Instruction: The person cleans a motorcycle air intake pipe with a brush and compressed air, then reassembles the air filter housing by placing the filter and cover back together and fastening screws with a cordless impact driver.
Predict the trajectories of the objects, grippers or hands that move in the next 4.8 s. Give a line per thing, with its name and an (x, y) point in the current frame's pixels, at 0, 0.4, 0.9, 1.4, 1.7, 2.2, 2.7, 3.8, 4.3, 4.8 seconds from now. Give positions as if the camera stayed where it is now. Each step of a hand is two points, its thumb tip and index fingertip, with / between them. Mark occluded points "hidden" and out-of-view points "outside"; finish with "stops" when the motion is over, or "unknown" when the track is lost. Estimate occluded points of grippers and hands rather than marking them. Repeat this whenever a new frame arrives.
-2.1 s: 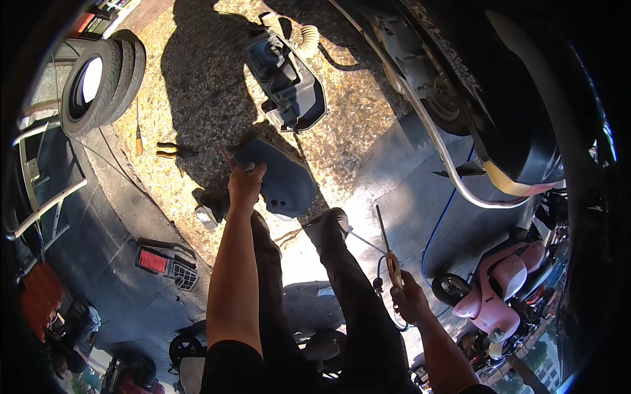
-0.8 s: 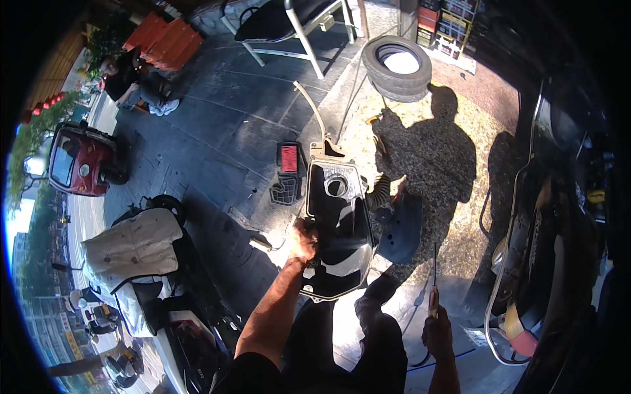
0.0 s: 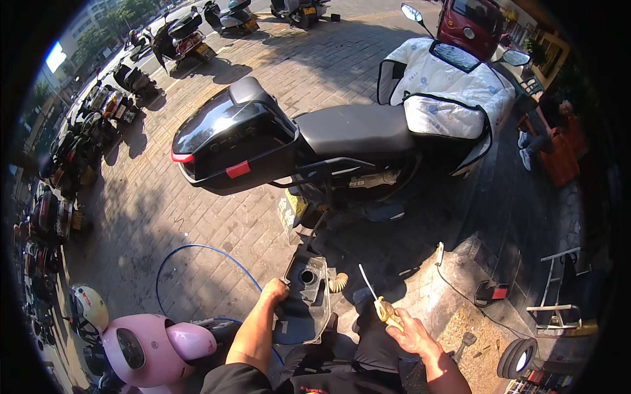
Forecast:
black air filter housing with intake pipes: (306, 295) (193, 261) (146, 194) (143, 129) (145, 106) (157, 80) (168, 69) (175, 57) (177, 52) (182, 46)
yellow air blow gun with blue hose: (386, 312) (239, 244) (172, 188) (159, 128) (160, 111) (169, 88) (179, 75) (193, 44) (193, 48) (188, 53)
left hand: (285, 289)/(282, 290) (177, 264)/(177, 266) (137, 198)/(136, 200) (137, 133)/(137, 133) (141, 112)/(141, 113) (157, 88)/(157, 88) (167, 76)/(167, 76) (171, 64)/(170, 64) (178, 61)/(178, 60) (186, 53)/(191, 56)
right hand: (385, 330)/(396, 308) (242, 257)/(247, 236) (167, 193)/(180, 188) (154, 131)/(165, 134) (158, 112)/(167, 116) (166, 89)/(174, 92) (177, 75)/(182, 79) (186, 49)/(192, 49) (189, 53)/(195, 51) (183, 55)/(190, 54)

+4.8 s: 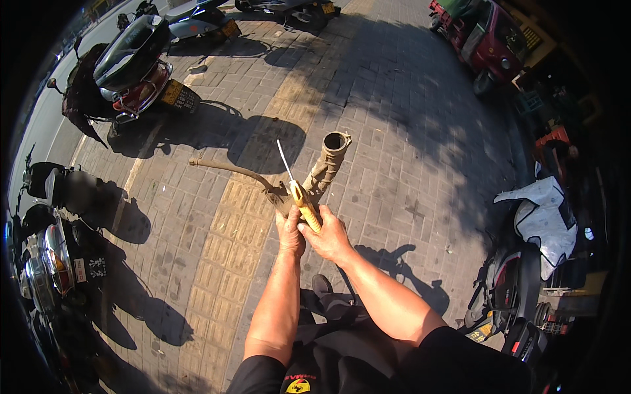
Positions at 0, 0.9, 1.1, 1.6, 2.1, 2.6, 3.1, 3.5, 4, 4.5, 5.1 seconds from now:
black air filter housing with intake pipes: (292, 197) (189, 205) (191, 203) (204, 200) (192, 205) (191, 211) (190, 208) (193, 211) (197, 198) (218, 193) (211, 199)
yellow air blow gun with blue hose: (304, 205) (305, 220) (305, 219) (304, 224) (305, 232) (303, 242) (308, 250) (307, 251) (272, 278) (274, 260) (318, 230)
left hand: (296, 204)/(290, 195) (201, 213)/(195, 199) (205, 210)/(200, 197) (213, 209)/(210, 195) (194, 221)/(194, 205) (194, 223)/(194, 205) (196, 226)/(201, 203) (200, 224)/(201, 205) (209, 211)/(203, 195) (236, 196)/(229, 186) (228, 203)/(222, 193)
right hand: (301, 224)/(314, 209) (312, 234)/(326, 236) (313, 233)/(328, 234) (311, 239)/(325, 236) (317, 246)/(332, 252) (317, 248)/(333, 268) (317, 262)/(335, 266) (314, 263)/(329, 264) (280, 289)/(294, 284) (280, 272)/(295, 272) (321, 251)/(334, 255)

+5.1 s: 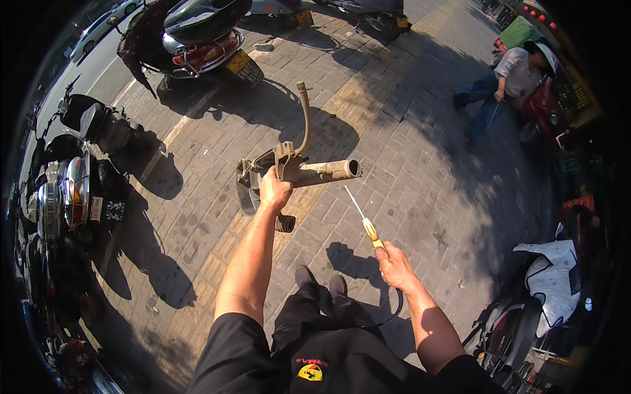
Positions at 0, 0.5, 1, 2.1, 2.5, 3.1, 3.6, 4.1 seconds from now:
black air filter housing with intake pipes: (271, 174) (262, 177) (254, 190) (274, 198) (280, 201) (261, 201) (278, 190) (322, 193)
yellow air blow gun with blue hose: (372, 231) (369, 215) (333, 234) (314, 220) (294, 236) (336, 249) (365, 259) (413, 266)
left hand: (287, 183)/(282, 171) (275, 191)/(272, 176) (277, 191)/(268, 179) (316, 234)/(311, 227) (321, 238)/(315, 232) (302, 226)/(297, 215) (309, 206)/(302, 192) (322, 198)/(322, 189)
right hand: (371, 251)/(378, 257) (370, 230)/(379, 242) (337, 249)/(350, 253) (316, 231)/(330, 239) (299, 245)/(312, 241) (337, 263)/(349, 266) (366, 269)/(372, 279) (406, 279)/(402, 288)

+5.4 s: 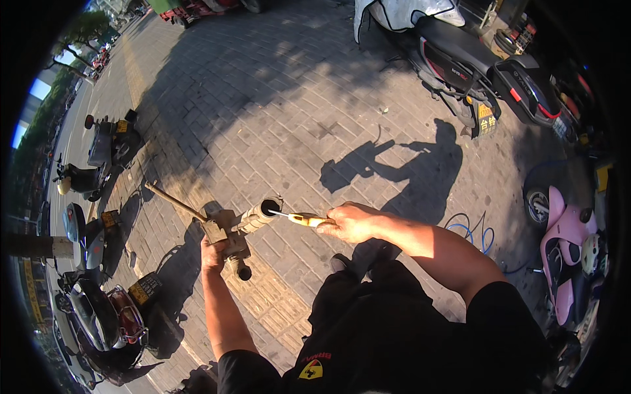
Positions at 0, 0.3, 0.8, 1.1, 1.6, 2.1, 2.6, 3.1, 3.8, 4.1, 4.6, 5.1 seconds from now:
black air filter housing with intake pipes: (227, 234) (239, 225) (307, 171) (343, 144) (469, 152) (538, 155) (532, 117) (517, 76) (519, 45) (522, 45) (534, 49) (538, 59)
yellow air blow gun with blue hose: (308, 220) (318, 215) (354, 186) (396, 179) (472, 196) (544, 235) (571, 195) (565, 145) (535, 126) stops
left hand: (227, 243)/(223, 229) (234, 235)/(233, 221) (307, 157)/(302, 146) (349, 140)/(346, 132) (473, 156)/(474, 153) (542, 152)/(538, 150) (531, 110)/(530, 110) (512, 64)/(512, 64) (516, 37)/(514, 37) (518, 34)/(516, 36) (532, 41)/(532, 43) (537, 54)/(536, 55)
right hand: (320, 230)/(338, 227) (347, 222)/(363, 222) (407, 192)/(415, 204) (444, 176)/(446, 189) (521, 191)/(514, 200) (571, 209)/(564, 211) (585, 166)/(580, 165) (572, 123)/(569, 127) (543, 102)/(542, 105) (531, 61)/(531, 66) (536, 58)/(539, 61) (543, 66)/(542, 67)

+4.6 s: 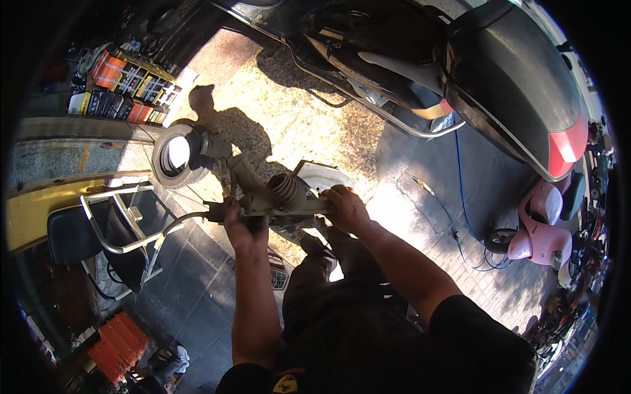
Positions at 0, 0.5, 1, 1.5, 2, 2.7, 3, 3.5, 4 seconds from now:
black air filter housing with intake pipes: (274, 200) (299, 175) (261, 139) (279, 116) (293, 105) (293, 101) (295, 110) (293, 116) (289, 115)
red pleated air filter in black frame: (277, 271) (277, 271) (277, 271) hidden hidden (257, 283) (281, 294) (341, 150) (301, 118)
left hand: (234, 202)/(238, 194) (256, 144)/(256, 144) (235, 109)/(235, 105) (244, 86)/(248, 81) (255, 83)/(260, 83) (264, 90)/(264, 89) (256, 90)/(255, 90) (263, 105)/(264, 104) (259, 101)/(260, 97)
right hand: (324, 214)/(324, 191) (334, 169)/(332, 165) (291, 143)/(295, 140) (295, 160)/(307, 165) (296, 222)/(303, 226) (263, 286)/(266, 292) (272, 295)/(272, 297) (356, 167)/(353, 167) (308, 130)/(308, 130)

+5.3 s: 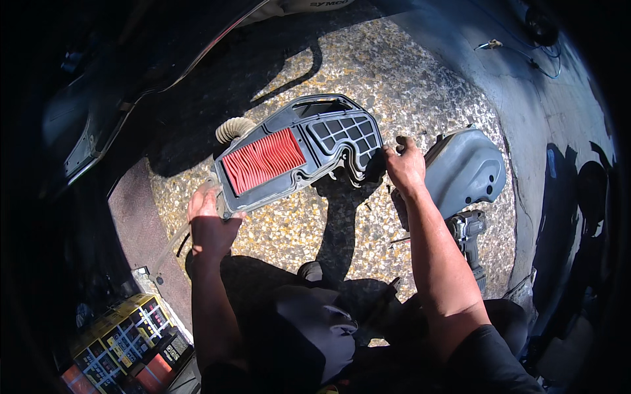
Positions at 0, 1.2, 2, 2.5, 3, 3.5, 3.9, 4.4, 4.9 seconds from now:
black air filter housing with intake pipes: (291, 165) (291, 173) (286, 174) (291, 171) (280, 158) (293, 161) stops
red pleated air filter in black frame: (296, 153) (296, 162) (298, 166) (303, 158) stops
cordless impact driver with red bit: (469, 241) (469, 241) (469, 241) (469, 241) (468, 242) (475, 258) (490, 225) (470, 203) (469, 202)
left hand: (239, 216)/(219, 189) (241, 216)/(213, 183) (250, 231)/(216, 197) (237, 216)/(205, 186) (215, 186)/(193, 167) (383, 265)/(394, 244) (389, 239)/(390, 233) (317, 196)/(320, 196) (321, 197)/(324, 197)
right hand: (386, 147)/(398, 141) (392, 138)/(400, 129) (347, 148)/(360, 120) (413, 123)/(420, 108) (465, 254)/(474, 241) (469, 277)/(467, 263) (483, 255)/(479, 244) (462, 233)/(456, 219) (458, 233)/(454, 222)

